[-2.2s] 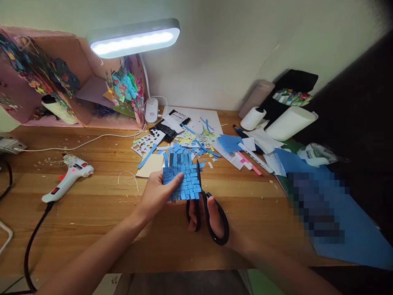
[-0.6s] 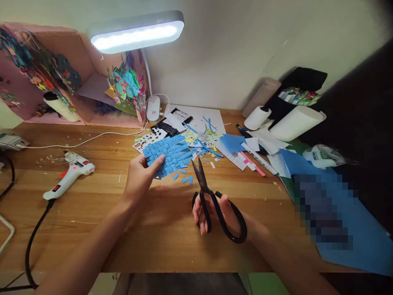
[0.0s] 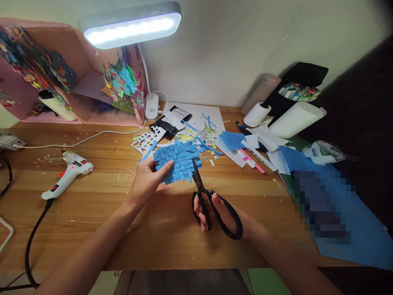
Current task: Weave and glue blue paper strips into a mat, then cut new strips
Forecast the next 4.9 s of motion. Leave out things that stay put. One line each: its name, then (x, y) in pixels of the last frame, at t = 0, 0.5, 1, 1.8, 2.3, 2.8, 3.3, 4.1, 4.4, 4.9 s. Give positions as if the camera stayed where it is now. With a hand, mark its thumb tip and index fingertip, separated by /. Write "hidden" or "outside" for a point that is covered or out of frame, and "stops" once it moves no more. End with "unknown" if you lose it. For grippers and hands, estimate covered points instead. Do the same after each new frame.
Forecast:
blue woven paper mat: (176, 162) (175, 163) (177, 165) (180, 170) (181, 170) (182, 171) (184, 174) stops
black scissors: (203, 195) (202, 195) (202, 196) (202, 194) (203, 193) (204, 193) (206, 192) (205, 192) (205, 192) (207, 188)
left hand: (179, 162)/(173, 163) (177, 161)/(173, 162) (180, 164)/(175, 165) (186, 168)/(180, 169) (185, 169)/(181, 170) (186, 169)/(181, 170) (188, 172)/(183, 174) (188, 173)/(185, 173) (188, 173)/(185, 174) (188, 173)/(185, 171)
right hand: (214, 193)/(196, 211) (205, 196)/(199, 212) (215, 197)/(193, 212) (209, 195)/(196, 210) (208, 193)/(195, 209) (215, 190)/(194, 210) (216, 191)/(196, 210) (210, 193)/(200, 211) (205, 193)/(202, 211) (208, 187)/(203, 206)

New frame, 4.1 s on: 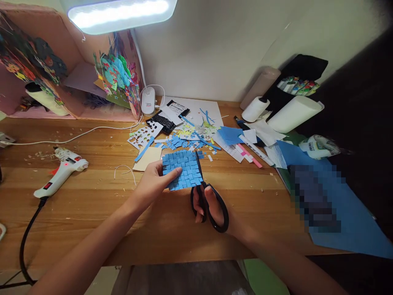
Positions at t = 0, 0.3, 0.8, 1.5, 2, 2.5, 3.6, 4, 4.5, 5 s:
blue woven paper mat: (182, 170) (183, 170) (182, 170) (192, 176) (170, 194) (170, 194) (169, 193) stops
black scissors: (203, 187) (203, 187) (205, 183) (225, 165) (223, 160) (227, 164) stops
white hot glue gun: (66, 168) (66, 168) (66, 168) (66, 168) (66, 168) (68, 171) (207, 231) (198, 227) (192, 223) (195, 223)
left hand: (186, 168)/(182, 169) (186, 168)/(182, 170) (186, 169)/(183, 166) (174, 175)/(196, 177) (130, 189)/(150, 175) (62, 190)/(52, 192) (156, 208)/(158, 209) (155, 202)/(157, 205) (155, 203)/(156, 205) (154, 206)/(157, 207)
right hand: (208, 188)/(198, 206) (203, 188)/(200, 206) (206, 182)/(201, 201) (216, 165)/(214, 174) (225, 165)/(229, 161) (205, 204)/(202, 202) (198, 240)/(189, 241) (189, 236)/(185, 246) (185, 233)/(184, 247) (187, 233)/(184, 238)

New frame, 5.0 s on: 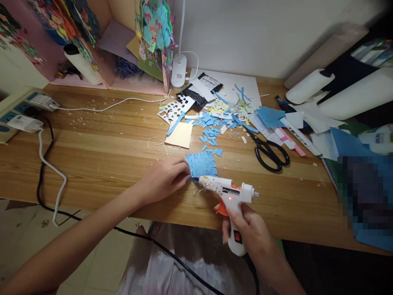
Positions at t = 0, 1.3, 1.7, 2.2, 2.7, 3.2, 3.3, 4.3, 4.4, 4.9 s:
white hot glue gun: (232, 197) (267, 203) (258, 203) (238, 200) (239, 197) (239, 195) (239, 195) (272, 200) (271, 200) (256, 201)
left hand: (188, 176)/(189, 178) (200, 183)/(198, 176) (200, 175)/(200, 176) (199, 172)/(197, 174) (200, 171)/(199, 174) (200, 172)/(199, 175) (200, 174)/(200, 176) (205, 181)/(202, 173) (207, 180)/(202, 173) (205, 172)/(206, 175)
right hand: (226, 203)/(217, 209) (262, 209)/(241, 208) (252, 209)/(235, 210) (233, 208)/(225, 216) (233, 204)/(228, 221) (233, 202)/(227, 216) (234, 202)/(227, 215) (266, 207)/(248, 208) (265, 206)/(249, 209) (251, 208)/(238, 215)

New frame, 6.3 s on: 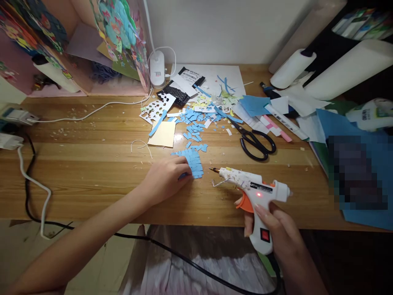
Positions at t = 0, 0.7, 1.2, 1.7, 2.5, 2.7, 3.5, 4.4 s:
blue woven paper mat: (190, 165) (193, 162) (188, 165) (186, 164) (197, 195) (197, 191) (194, 164) (179, 163)
white hot glue gun: (259, 193) (253, 194) (259, 191) (265, 193) (285, 194) (287, 192) (262, 197) (276, 194)
left hand: (192, 175)/(190, 178) (200, 172)/(200, 173) (190, 164)/(184, 153) (182, 168)/(173, 155) (204, 188)/(202, 177) (205, 177)/(201, 175) (192, 183)/(189, 180) (163, 174)/(168, 166)
right hand: (251, 201)/(237, 205) (248, 201)/(238, 212) (252, 199)/(247, 217) (258, 200)/(243, 202) (277, 200)/(256, 197) (278, 198)/(259, 197) (256, 206)/(239, 204) (269, 200)/(251, 199)

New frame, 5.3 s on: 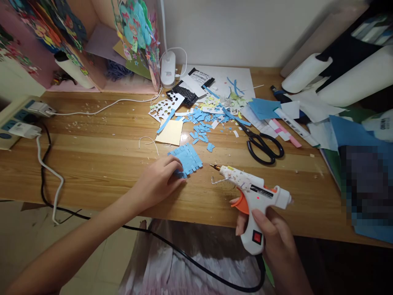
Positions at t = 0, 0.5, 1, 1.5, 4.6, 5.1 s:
blue woven paper mat: (185, 161) (187, 160) (192, 158) (196, 159) (184, 161) (185, 168)
white hot glue gun: (258, 195) (257, 196) (260, 196) (263, 197) (92, 138) (92, 138)
left hand: (185, 178)/(183, 175) (185, 169)/(181, 173) (193, 162)/(190, 165) (200, 161)/(194, 162) (135, 155)/(123, 140) (187, 160)/(176, 155)
right hand: (250, 205)/(235, 206) (250, 205)/(238, 215) (254, 205)/(237, 207) (258, 205)/(242, 204) unknown

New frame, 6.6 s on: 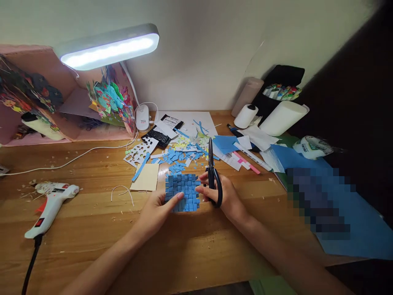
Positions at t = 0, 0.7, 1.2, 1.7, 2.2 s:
blue woven paper mat: (182, 193) (168, 181) (161, 178) stops
black scissors: (212, 173) (210, 182) (193, 210) stops
left hand: (186, 194)/(190, 197) (172, 182)/(175, 189) (164, 179)/(167, 190) stops
right hand: (195, 187)/(202, 179) (214, 175)/(201, 191) (209, 211)/(185, 230) (205, 213)/(186, 229) (199, 219)/(190, 230)

